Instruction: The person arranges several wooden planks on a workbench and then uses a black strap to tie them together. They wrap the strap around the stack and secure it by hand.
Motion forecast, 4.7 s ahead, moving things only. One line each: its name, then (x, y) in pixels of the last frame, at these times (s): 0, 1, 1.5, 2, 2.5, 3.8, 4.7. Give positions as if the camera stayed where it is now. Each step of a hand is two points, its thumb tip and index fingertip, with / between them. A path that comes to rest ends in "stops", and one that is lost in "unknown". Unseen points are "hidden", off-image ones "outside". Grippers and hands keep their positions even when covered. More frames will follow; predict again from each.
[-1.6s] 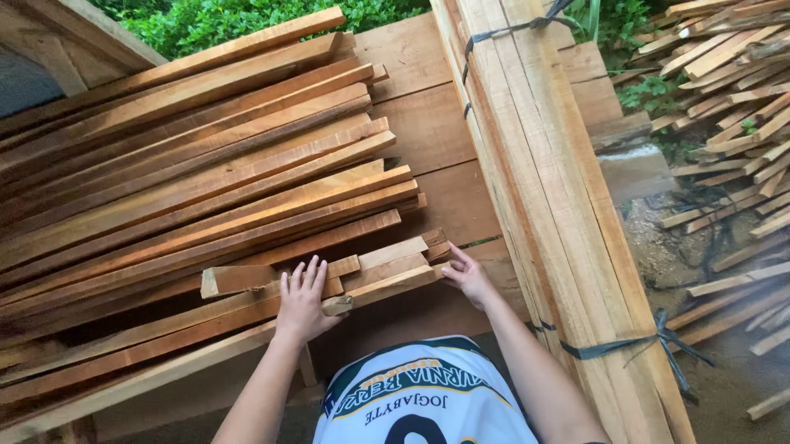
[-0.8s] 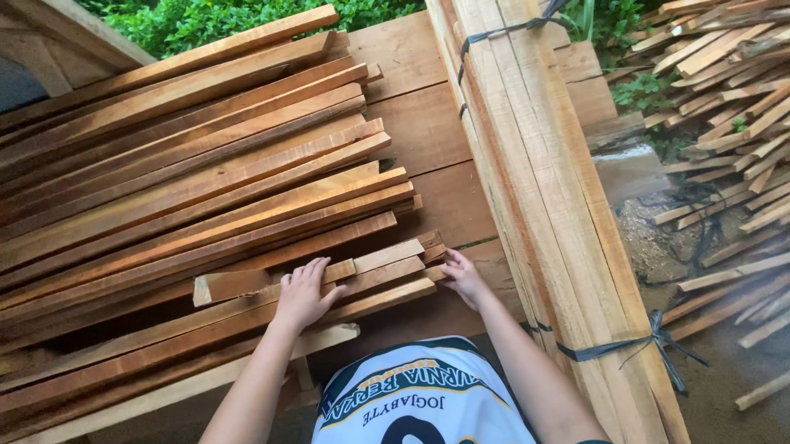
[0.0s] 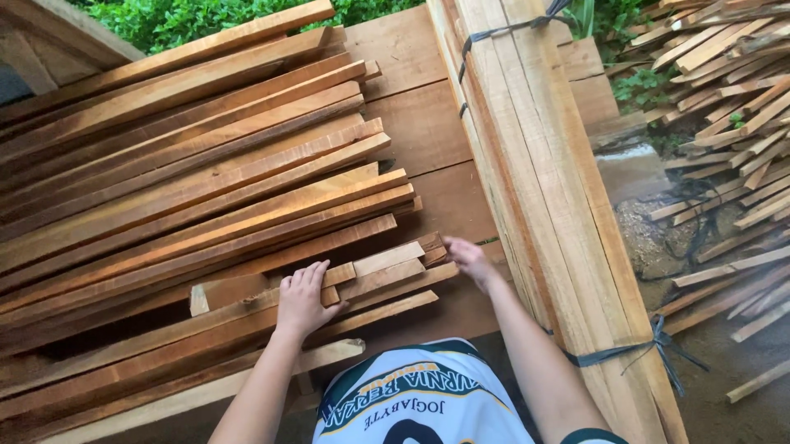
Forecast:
tan plank with bark edge: (154, 338) (167, 329) (160, 322) (160, 332) (155, 333) (164, 328) (170, 326)
reddish-brown plank: (148, 360) (162, 349) (155, 343) (155, 353) (150, 354) (160, 352) (165, 348)
left hand: (342, 306)/(327, 261) (343, 304)/(332, 257) (345, 305)/(332, 252) (339, 304)/(328, 255) (342, 299)/(325, 255) (354, 295)/(345, 257) (348, 300)/(336, 253)
right hand: (449, 247)/(446, 236) (438, 226)/(429, 236) (440, 223)/(427, 230) (438, 228)/(423, 230) (400, 280)/(395, 239) (439, 205)/(415, 218) (435, 222)/(418, 224)

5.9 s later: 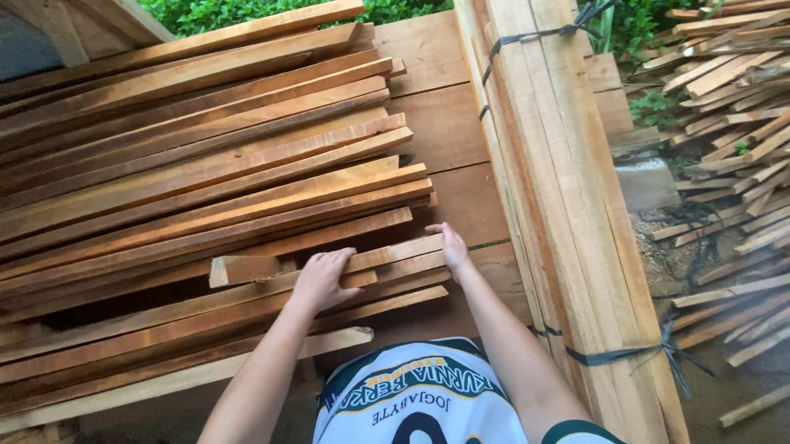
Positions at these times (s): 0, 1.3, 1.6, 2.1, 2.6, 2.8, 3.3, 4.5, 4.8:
tan plank with bark edge: (173, 308) (202, 308) (204, 302) (205, 301) (205, 306) (207, 306) (210, 303) (202, 304) (174, 300)
reddish-brown plank: (170, 329) (195, 331) (201, 324) (204, 322) (204, 327) (206, 327) (210, 323) (202, 322) (173, 319)
left hand: (356, 291)/(354, 251) (371, 296)/(370, 247) (378, 288)/(373, 250) (381, 289)/(376, 243) (384, 290)/(376, 249) (385, 289)/(375, 249) (380, 289)/(374, 246) (346, 290)/(342, 251) (262, 309)/(264, 292)
right hand: (447, 225)/(426, 230) (435, 213)/(425, 222) (454, 219)/(430, 223) (445, 211)/(420, 216) (444, 217)/(424, 219) (442, 223)/(425, 224) (438, 222)/(428, 223) (353, 272)/(354, 255) (295, 301)/(296, 278)

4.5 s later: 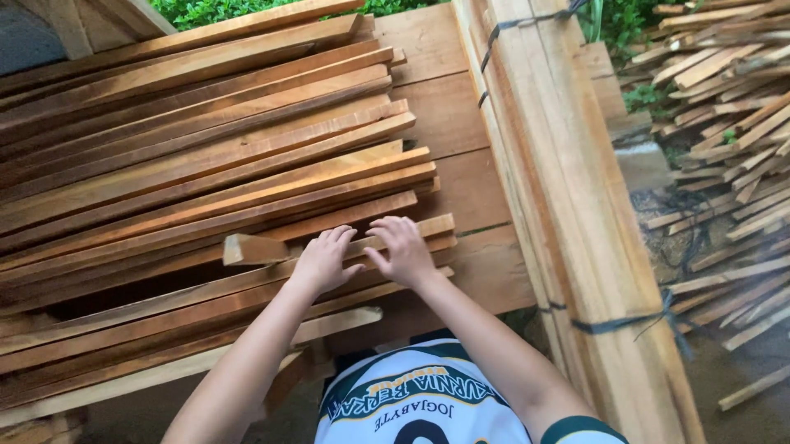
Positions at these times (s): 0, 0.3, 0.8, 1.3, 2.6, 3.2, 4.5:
pale plank with pointed end: (160, 372) (160, 372) (160, 372) (160, 372) (169, 362) (171, 357) (163, 350)
thin golden-brown plank: (210, 342) (210, 342) (210, 342) (210, 342) (210, 342) (198, 333) (180, 329)
tan plank with bark edge: (210, 291) (171, 292) (142, 308) (133, 300) stops
reddish-brown plank: (210, 308) (179, 308) (163, 319) (172, 311) stops
left hand: (358, 268)/(353, 231) (275, 290)/(276, 273) (223, 316)/(219, 285) (158, 338)/(124, 306) (133, 384)/(115, 352) (128, 380)/(115, 351) (143, 360)/(130, 341)
right hand: (366, 249)/(367, 233) (308, 281)/(309, 258) (307, 289)/(305, 261) (181, 326)/(191, 295) (185, 369)/(165, 340) (190, 358)/(174, 332) (189, 340)/(169, 326)

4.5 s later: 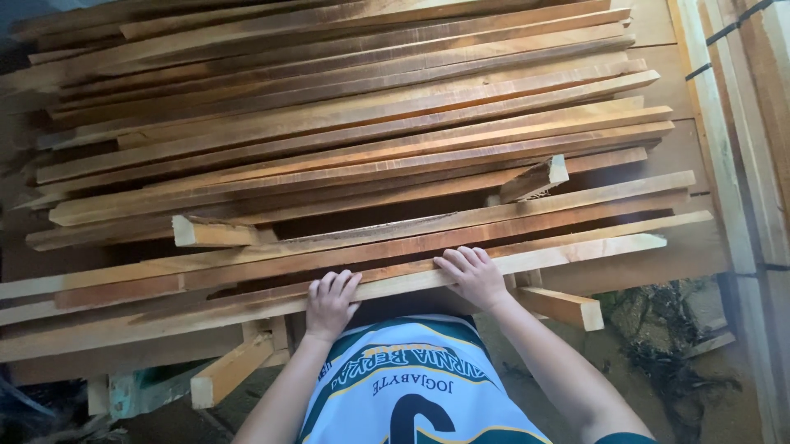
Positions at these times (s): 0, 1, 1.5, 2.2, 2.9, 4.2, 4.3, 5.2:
pale plank with pointed end: (352, 292) (339, 287) (370, 243) (355, 240) stops
thin golden-brown plank: (395, 270) (382, 275) (382, 275) (381, 275) (382, 284) (363, 287) (366, 286) (377, 280)
left hand: (359, 296)/(359, 275) (351, 296)/(344, 273) (373, 256)/(369, 234) (336, 293)/(331, 272) (337, 303)/(337, 279) (309, 308)/(312, 285) (312, 306)/(314, 282) (328, 299)/(330, 277)
right hand: (445, 277)/(437, 259) (458, 268)/(457, 250) (444, 250)/(444, 226) (429, 280)/(425, 258) (437, 288)/(431, 265) (411, 293)/(402, 269) (414, 291)/(404, 268) (426, 284)/(421, 265)

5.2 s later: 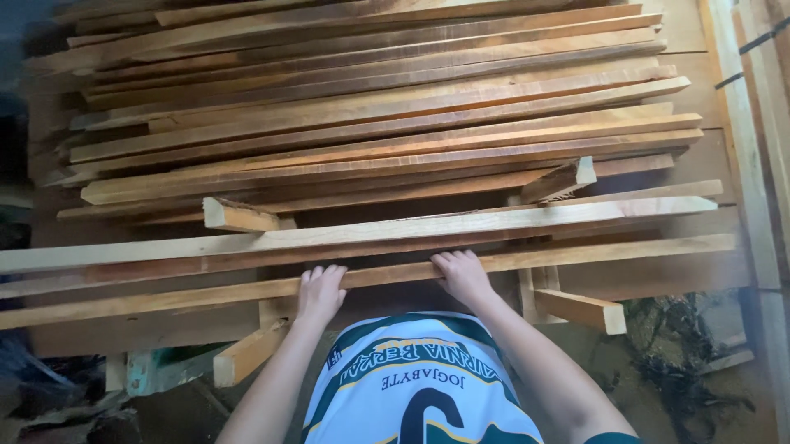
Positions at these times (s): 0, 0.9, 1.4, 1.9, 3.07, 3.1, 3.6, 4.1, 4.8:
pale plank with pointed end: (377, 231) (377, 231) (377, 231) (377, 231) (493, 222) (494, 223) (499, 231) (510, 227) (493, 228)
thin golden-brown plank: (393, 274) (393, 269) (392, 263) (391, 261) (507, 251) (500, 254) (513, 256) (460, 261) (500, 253)
tan plank with bark edge: (636, 194) (636, 194) (636, 194) (636, 194) (636, 194) (636, 194) (636, 194) (581, 207) (600, 208)
left hand: (342, 292)/(344, 270) (348, 286)/(348, 266) (346, 284)/(341, 268) (354, 277)/(344, 263) (601, 245)/(609, 190) (599, 244)/(607, 189) (584, 231)/(584, 201) (602, 248)/(594, 198) (598, 245)/(592, 199)
right hand: (441, 280)/(436, 260) (442, 271)/(439, 255) (439, 266)/(441, 255) (447, 265)/(450, 254) (707, 207)/(703, 208) (699, 208)/(695, 210) (723, 187)/(676, 197) (665, 195)/(633, 204) (719, 185)/(669, 196)

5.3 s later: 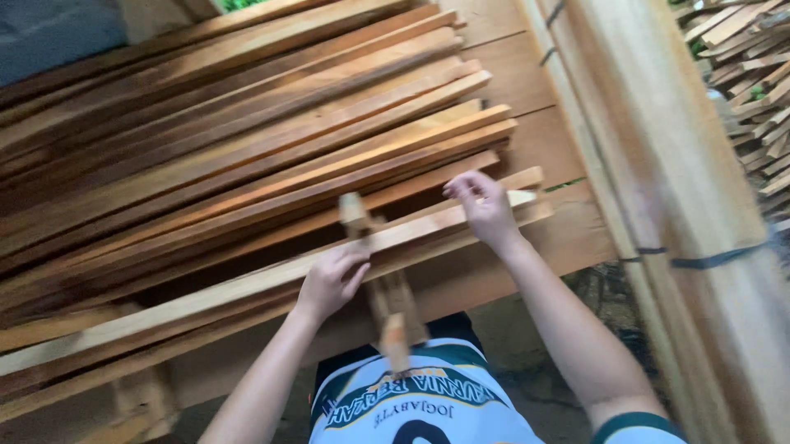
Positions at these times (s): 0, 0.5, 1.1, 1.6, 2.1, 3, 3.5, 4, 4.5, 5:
pale plank with pointed end: (247, 286) (191, 313) (189, 341) (202, 331) (201, 328) (207, 327) (213, 321) (210, 325) (181, 340) (267, 309)
tan plank with bark edge: (451, 205) (451, 205) (451, 205) (451, 205) (234, 286) (233, 286) (245, 280) (252, 283) (226, 291) (226, 291)
reddish-brown plank: (253, 301) (253, 301) (253, 301) (253, 301) (252, 299) (254, 298) (261, 293) (264, 297) (232, 307) (232, 307)
left hand: (367, 266)/(368, 257) (168, 334)/(151, 314) (211, 348)/(201, 328) (194, 351)/(164, 312) (177, 355)/(143, 308) (182, 352)/(147, 306) (181, 350)/(163, 304) (182, 353)/(167, 306) (299, 309)/(297, 286) (373, 282)/(380, 227)
right hand: (452, 183)/(446, 188) (230, 320)/(233, 286) (258, 328)/(249, 303) (245, 325)/(227, 306) (245, 327)/(224, 274) (236, 329)/(219, 297) (253, 321)/(218, 280) (238, 330)/(214, 282) (298, 285)/(307, 247) (530, 177)/(528, 180)

